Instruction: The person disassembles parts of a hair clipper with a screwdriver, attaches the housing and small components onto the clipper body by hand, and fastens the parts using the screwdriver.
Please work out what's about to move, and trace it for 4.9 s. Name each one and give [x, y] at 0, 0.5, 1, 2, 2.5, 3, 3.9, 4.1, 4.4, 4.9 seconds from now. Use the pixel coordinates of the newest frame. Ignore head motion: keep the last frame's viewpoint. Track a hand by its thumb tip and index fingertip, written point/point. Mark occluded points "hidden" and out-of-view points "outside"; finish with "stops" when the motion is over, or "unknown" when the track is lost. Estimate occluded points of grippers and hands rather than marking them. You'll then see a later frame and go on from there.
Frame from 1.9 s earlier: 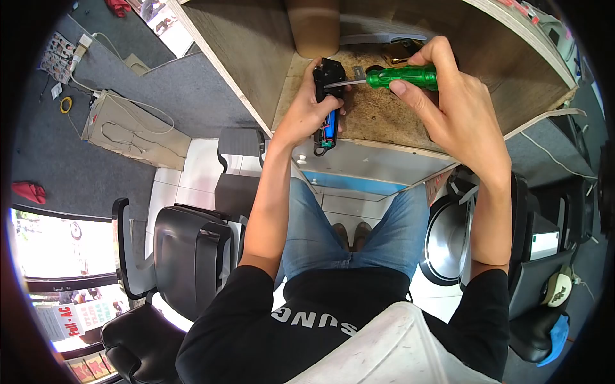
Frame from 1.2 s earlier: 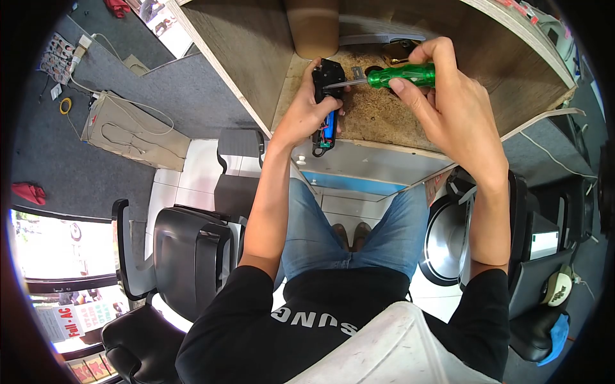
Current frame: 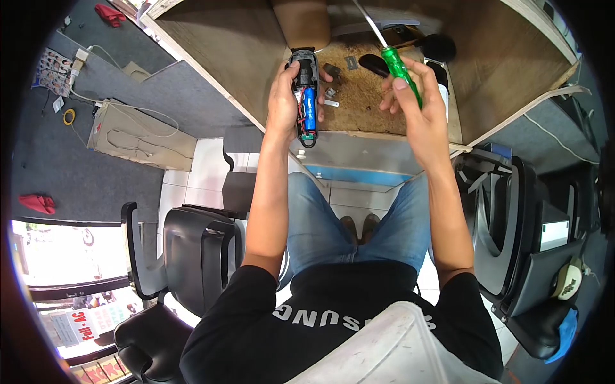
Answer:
green-handled screwdriver: [392, 60] [400, 73] [398, 119] [394, 110] [394, 109] [396, 109] [395, 110] [404, 98] [400, 89] [394, 94]
left hand: [293, 60]/[313, 67] [296, 62]/[317, 69] [300, 63]/[315, 66] [285, 63]/[313, 69] [281, 64]/[321, 72] [283, 64]/[319, 70] [279, 63]/[318, 67] [281, 63]/[317, 66] stops
right hand: [394, 81]/[394, 63] [392, 88]/[397, 73] [396, 125]/[405, 123] [390, 121]/[408, 122] [391, 118]/[402, 117] [394, 116]/[404, 115] [393, 117]/[404, 116] [396, 108]/[409, 103] [405, 103]/[409, 88] [402, 107]/[404, 93]

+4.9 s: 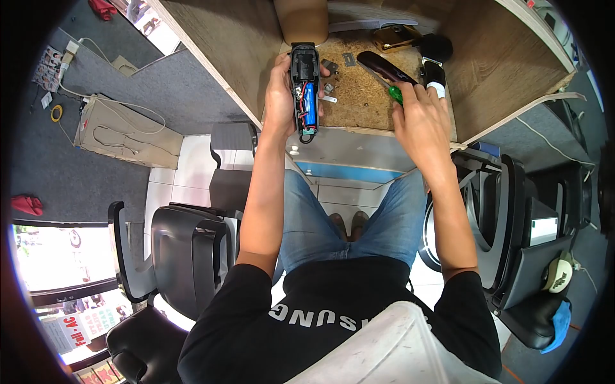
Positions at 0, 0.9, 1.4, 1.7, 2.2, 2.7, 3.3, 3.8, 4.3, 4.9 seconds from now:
black hair clipper body: [306, 91] [306, 92] [307, 89] [308, 88] [317, 88] stops
maroon clipper housing cover: [388, 70] [388, 70] [389, 69] [388, 53] [333, 70] [332, 79] [330, 83] [333, 81] [333, 81] [328, 83]
left hand: [286, 57]/[307, 58] [289, 57]/[302, 49] [285, 56]/[306, 45] [288, 58]/[316, 50] [307, 57]/[303, 43] [313, 59]/[301, 43] [319, 62]/[304, 45] [315, 60]/[301, 46] stops
right hand: [401, 105]/[403, 91] [399, 80]/[404, 71] [394, 79]/[401, 65] [389, 71]/[401, 55] [336, 88]/[346, 66] [333, 97]/[344, 75] [327, 106]/[340, 75] [328, 102]/[344, 72] [328, 99]/[344, 72] [324, 104]/[339, 75]

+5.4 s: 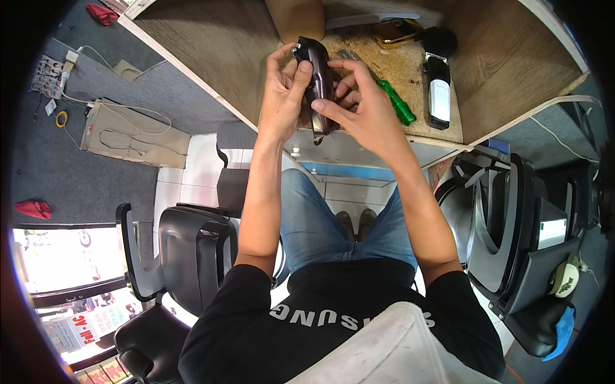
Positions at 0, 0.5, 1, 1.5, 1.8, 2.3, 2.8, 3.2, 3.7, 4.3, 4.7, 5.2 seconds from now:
black hair clipper body: [313, 92] [306, 93] [301, 91] [304, 86] [302, 91] [308, 96] [314, 99] [318, 103] stops
maroon clipper housing cover: [320, 85] [307, 92] [303, 90] [305, 86] [305, 93] [310, 96] [317, 99] [321, 103] stops
left hand: [307, 61]/[295, 47] [299, 59]/[311, 61] [299, 69]/[295, 53] [298, 61]/[315, 59] [296, 53]/[316, 63] [313, 61]/[328, 70] [336, 79]/[336, 88] [348, 93]/[339, 96] [349, 95]/[343, 93] [352, 96]/[342, 93] [355, 98]/[344, 93] [345, 90]/[341, 95]
right hand: [313, 107]/[331, 70] [309, 113]/[322, 68] [304, 124]/[337, 115] [313, 112]/[334, 105] [401, 76]/[401, 77] [383, 113]/[386, 110] [370, 92]/[373, 89] [343, 64]/[342, 58] [344, 68]/[348, 61] [352, 65]/[352, 60] [351, 65]/[355, 61] [343, 64]/[358, 69]

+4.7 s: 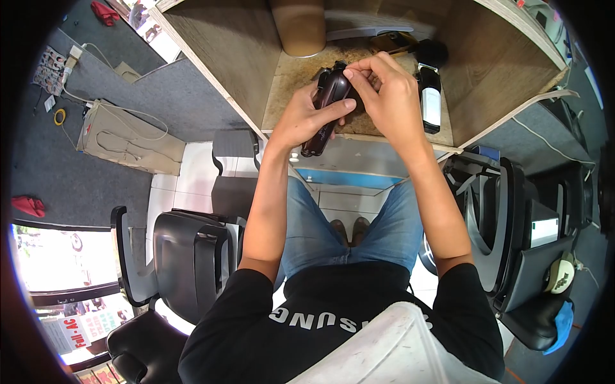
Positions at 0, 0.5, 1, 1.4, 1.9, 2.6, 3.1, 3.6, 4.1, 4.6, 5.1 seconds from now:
green-handled screwdriver: [383, 95] [383, 95] [382, 94] [416, 92] [413, 110] [412, 110] [410, 108] [404, 97] [386, 83] [383, 75] [381, 72]
left hand: [355, 103]/[344, 99] [346, 96]/[341, 102] [331, 80]/[330, 71] [330, 79]/[324, 75] [343, 88]/[329, 84] stops
right hand: [352, 73]/[356, 70] [344, 72]/[358, 77] [386, 107]/[397, 100] [428, 107]/[431, 93] [431, 126]/[430, 105] [429, 126]/[427, 105] [428, 125]/[427, 104] [421, 109]/[423, 89] [413, 92]/[420, 73] [406, 73]/[423, 58] [399, 66]/[419, 50]

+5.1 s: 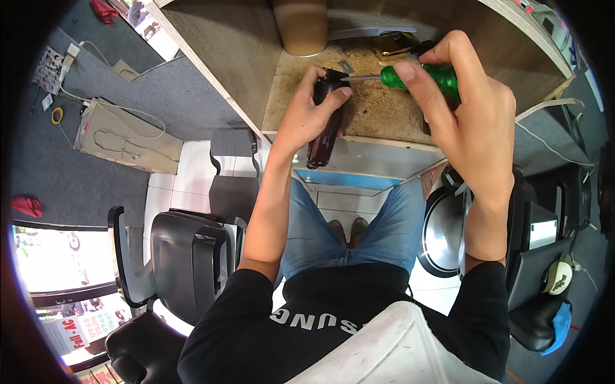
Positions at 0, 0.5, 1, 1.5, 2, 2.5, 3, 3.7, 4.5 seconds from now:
black hair clipper body: [326, 118] [326, 118] [326, 118] [325, 119] [325, 119] [324, 117] [310, 105] [286, 108] [298, 121]
green-handled screwdriver: [392, 77] [390, 77] [385, 78] [379, 73] [383, 74] [409, 82] [389, 80] [375, 83] hidden
maroon clipper housing cover: [328, 120] [328, 120] [328, 120] [327, 120] [327, 120] [325, 118] [313, 104] [277, 106] [286, 121]
left hand: [350, 89]/[329, 84] [349, 89]/[329, 83] [349, 89]/[329, 83] [350, 89]/[331, 83] [350, 90]/[329, 85] [339, 80]/[323, 81] [289, 60]/[313, 71] [266, 58]/[306, 67] [276, 64]/[316, 76]
right hand: [408, 69]/[429, 54] [397, 75]/[423, 47] [391, 78]/[406, 51] [391, 68]/[397, 48] [390, 69]/[415, 51] [430, 80]/[431, 74] [393, 97]/[399, 79] [381, 98]/[383, 86] [339, 100]/[341, 92]

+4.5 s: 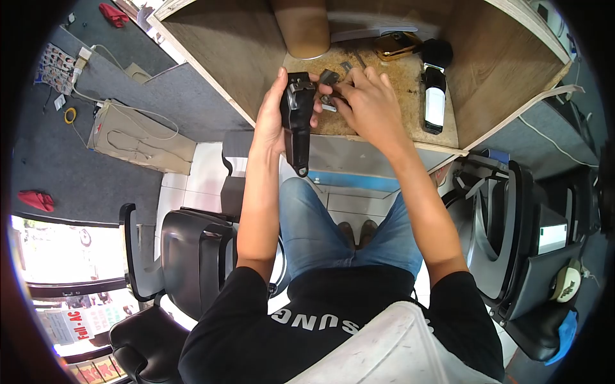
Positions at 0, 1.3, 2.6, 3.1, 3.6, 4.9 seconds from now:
black hair clipper body: [298, 121] [288, 123] [332, 128] stops
small white plastic clipper part: [327, 99] [380, 63] [360, 85] [362, 84] [361, 84] [356, 83]
left hand: [275, 67]/[315, 77] [260, 70]/[298, 79] [333, 71]/[360, 95] [333, 73]/[359, 96] [332, 75]/[353, 93] [336, 75]/[354, 96]
right hand: [339, 100]/[341, 92] [383, 70]/[386, 74] [367, 89]/[361, 76] [366, 89]/[360, 79] [367, 88]/[362, 78] [363, 90]/[354, 81]

